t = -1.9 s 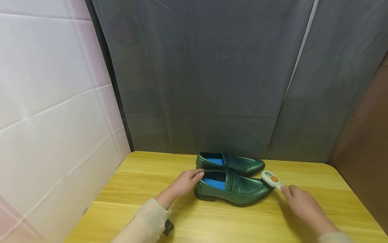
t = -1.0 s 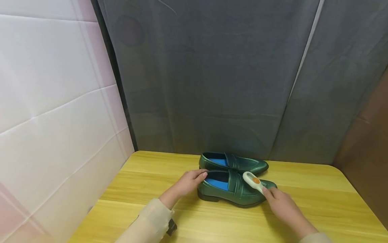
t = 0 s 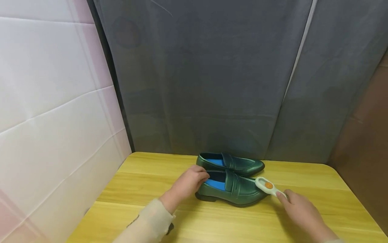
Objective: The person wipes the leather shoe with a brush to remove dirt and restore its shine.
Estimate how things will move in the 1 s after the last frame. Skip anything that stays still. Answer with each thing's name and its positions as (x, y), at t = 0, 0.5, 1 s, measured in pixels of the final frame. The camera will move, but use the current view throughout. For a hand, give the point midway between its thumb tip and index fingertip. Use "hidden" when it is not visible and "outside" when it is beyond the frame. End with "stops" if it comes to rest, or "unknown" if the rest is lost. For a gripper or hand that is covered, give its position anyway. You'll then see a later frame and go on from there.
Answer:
white shoe brush with orange button: (269, 187) (278, 186) (269, 190)
right hand: (269, 195) (278, 193) (268, 196)

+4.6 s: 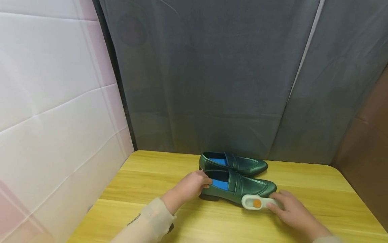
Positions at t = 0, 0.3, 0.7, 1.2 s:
white shoe brush with orange button: (257, 203) (251, 204) (241, 205) (244, 205)
right hand: (257, 201) (250, 200) (242, 201) (245, 202)

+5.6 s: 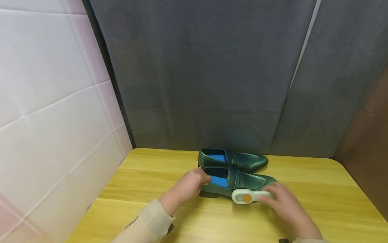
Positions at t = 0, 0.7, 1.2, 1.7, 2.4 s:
white shoe brush with orange button: (247, 197) (280, 183) (274, 182) (262, 183) (253, 184)
right hand: (249, 195) (282, 186) (276, 186) (262, 187) (253, 188)

